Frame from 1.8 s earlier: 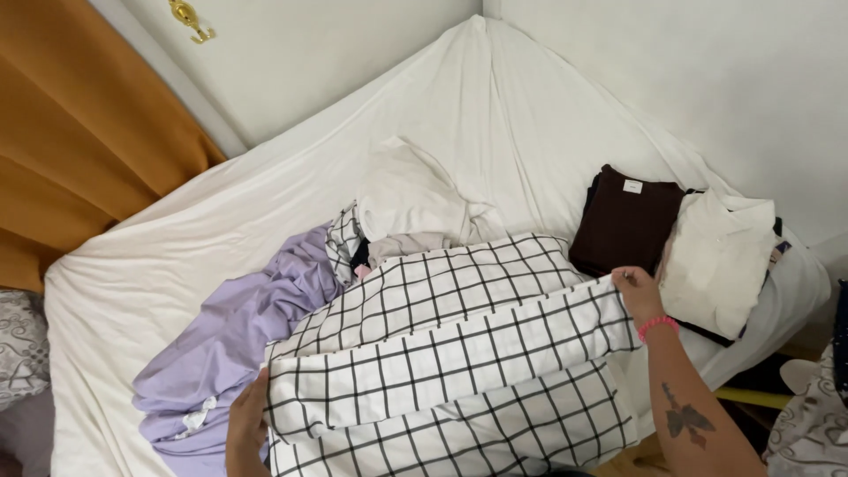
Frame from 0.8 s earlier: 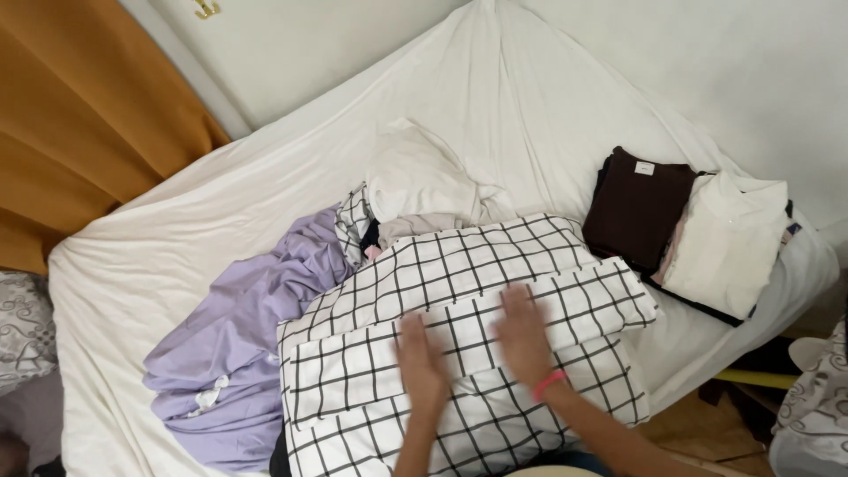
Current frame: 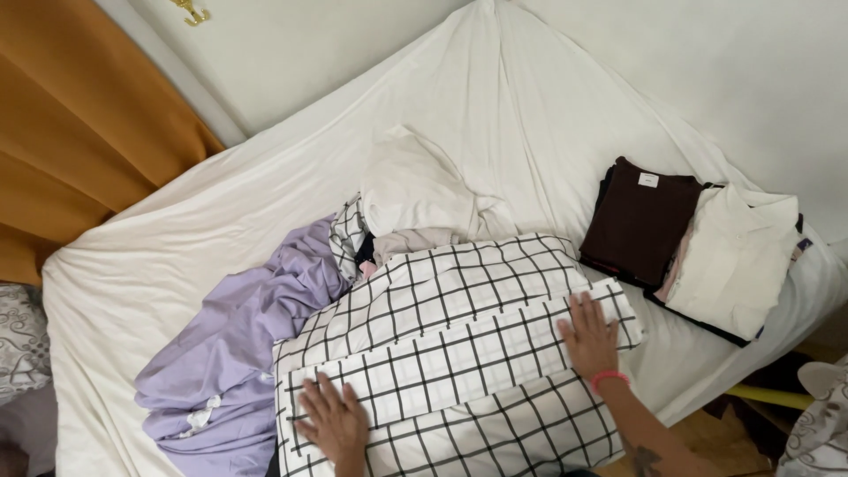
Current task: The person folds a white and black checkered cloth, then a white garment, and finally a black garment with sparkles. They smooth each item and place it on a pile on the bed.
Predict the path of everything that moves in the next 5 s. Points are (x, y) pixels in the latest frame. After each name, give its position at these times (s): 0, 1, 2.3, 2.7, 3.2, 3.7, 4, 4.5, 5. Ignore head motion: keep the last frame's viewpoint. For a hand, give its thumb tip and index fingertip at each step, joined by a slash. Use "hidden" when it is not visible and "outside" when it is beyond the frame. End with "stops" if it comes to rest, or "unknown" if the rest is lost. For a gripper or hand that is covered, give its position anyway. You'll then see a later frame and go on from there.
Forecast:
white and black checkered cloth: (450, 342) (445, 318) (461, 376) (462, 377) (458, 374) (461, 371) (464, 372) stops
left hand: (346, 384)/(319, 371) (298, 362)/(308, 353) unknown
right hand: (557, 321)/(571, 293) (619, 290)/(620, 295) (665, 359)/(694, 364) (482, 361)/(481, 327) (553, 331)/(564, 301) (483, 276)/(487, 270) (452, 307)/(463, 297) (555, 302)/(546, 286) (648, 315)/(639, 304)

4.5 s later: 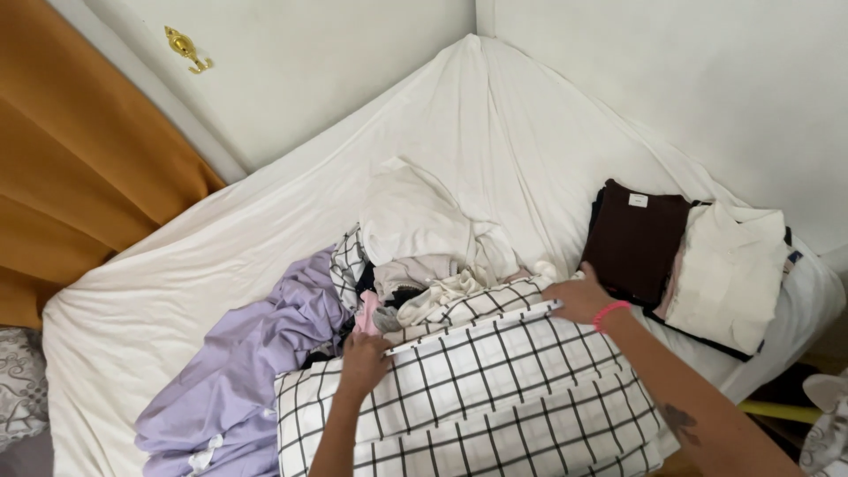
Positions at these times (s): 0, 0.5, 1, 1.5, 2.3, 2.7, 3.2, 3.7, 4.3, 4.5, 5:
white and black checkered cloth: (470, 395) (470, 395) (479, 402) (472, 422) (470, 422) (468, 431) (469, 427) (463, 418) (472, 417) (473, 412) (463, 387)
left hand: (393, 357)/(391, 347) (291, 436)/(301, 408) outside/(305, 466) outside (494, 370)/(481, 369) (525, 363)/(516, 362) (501, 364)/(492, 366) (408, 378)/(401, 400) (343, 445)/(331, 427) (323, 416)/(316, 412) (312, 400)/(281, 419)
right hand: (554, 317)/(544, 301) (647, 327)/(637, 317) (689, 380)/(672, 362) (681, 398)/(663, 378) (605, 331)/(612, 328) (604, 345)/(613, 345) (633, 332)/(634, 332) (455, 438)/(449, 393) (613, 353)/(631, 355) (625, 349)/(627, 344) (624, 379)/(645, 378)

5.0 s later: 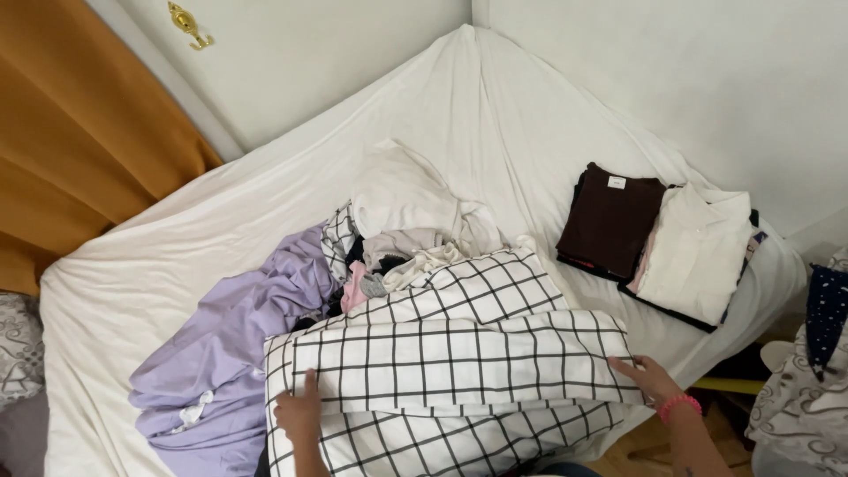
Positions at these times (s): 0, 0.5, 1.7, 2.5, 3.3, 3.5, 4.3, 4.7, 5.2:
white and black checkered cloth: (457, 363) (461, 366) (460, 363) (451, 371) (440, 382) (437, 381) (464, 354) (490, 347) (491, 347)
left hand: (311, 369)/(280, 388) (298, 389)/(300, 399) (283, 410)/(257, 392) (440, 364)/(419, 341) unknown
right hand: (610, 358)/(630, 360) (627, 368)/(641, 369) (637, 353)/(657, 363) (480, 350)/(486, 317) (575, 340)/(586, 323) (576, 335)/(595, 317) (434, 392)/(434, 349) (448, 385)/(443, 350) (456, 360)/(459, 354)

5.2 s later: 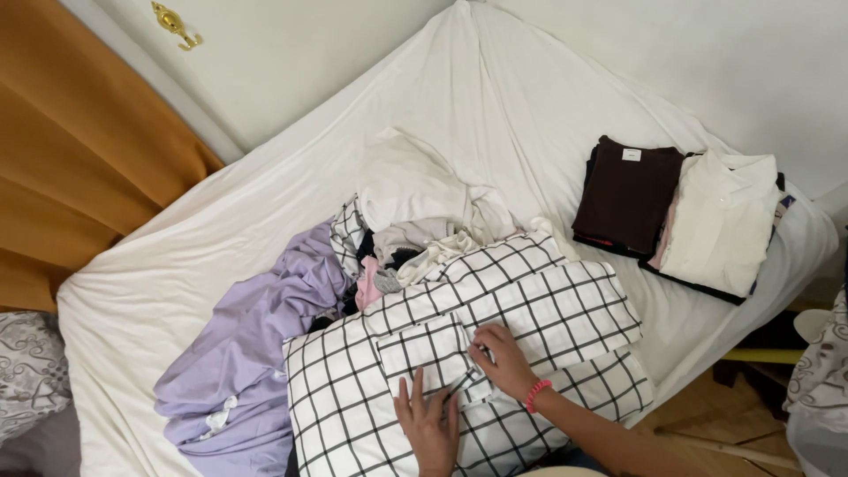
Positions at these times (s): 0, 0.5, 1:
left hand: (453, 399)/(446, 391) (427, 350)/(428, 339) (427, 349)/(429, 338)
right hand: (471, 353)/(474, 346) (457, 363)/(464, 358) (462, 383)/(473, 376)

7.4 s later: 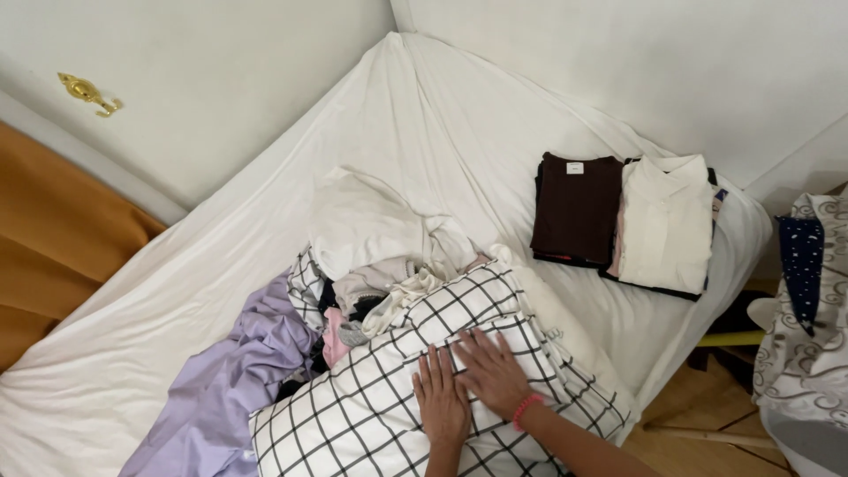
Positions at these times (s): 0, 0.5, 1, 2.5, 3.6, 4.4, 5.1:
white and black checkered cloth: (488, 374) (473, 375) (472, 362) (466, 385) stops
right hand: (460, 375)/(457, 339) (510, 341)/(515, 307) (498, 397)/(499, 336) (509, 326)/(510, 310) (530, 375)/(538, 367) (517, 358)/(525, 347) (461, 379)/(460, 342)

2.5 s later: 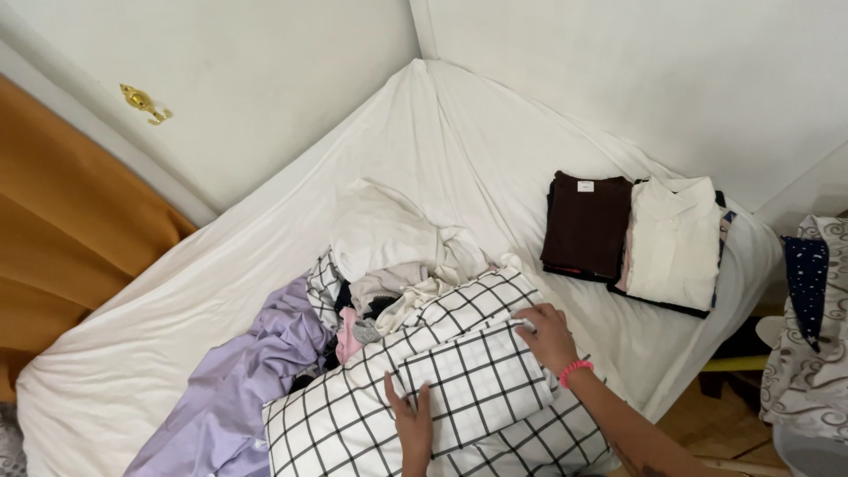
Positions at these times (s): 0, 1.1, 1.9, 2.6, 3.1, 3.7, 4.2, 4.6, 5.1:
white and black checkered cloth: (477, 384) (475, 380) (470, 375) (475, 382) (481, 384) (486, 366) (605, 426) (598, 415) (577, 381)
left hand: (424, 385)/(395, 376) (430, 400)/(400, 393) (447, 389)/(426, 369) (450, 387)/(425, 366) (440, 392)/(409, 374) (455, 368)/(450, 371) outside (530, 381)/(527, 388) (545, 373)/(537, 360)
right hand: (519, 329)/(520, 315) (539, 376)/(547, 369) (526, 358)/(534, 349) (473, 379)/(472, 343) (506, 355)/(512, 322) (552, 376)/(545, 392) (625, 380)/(593, 382) (623, 390)/(603, 369) (597, 367)/(594, 338)

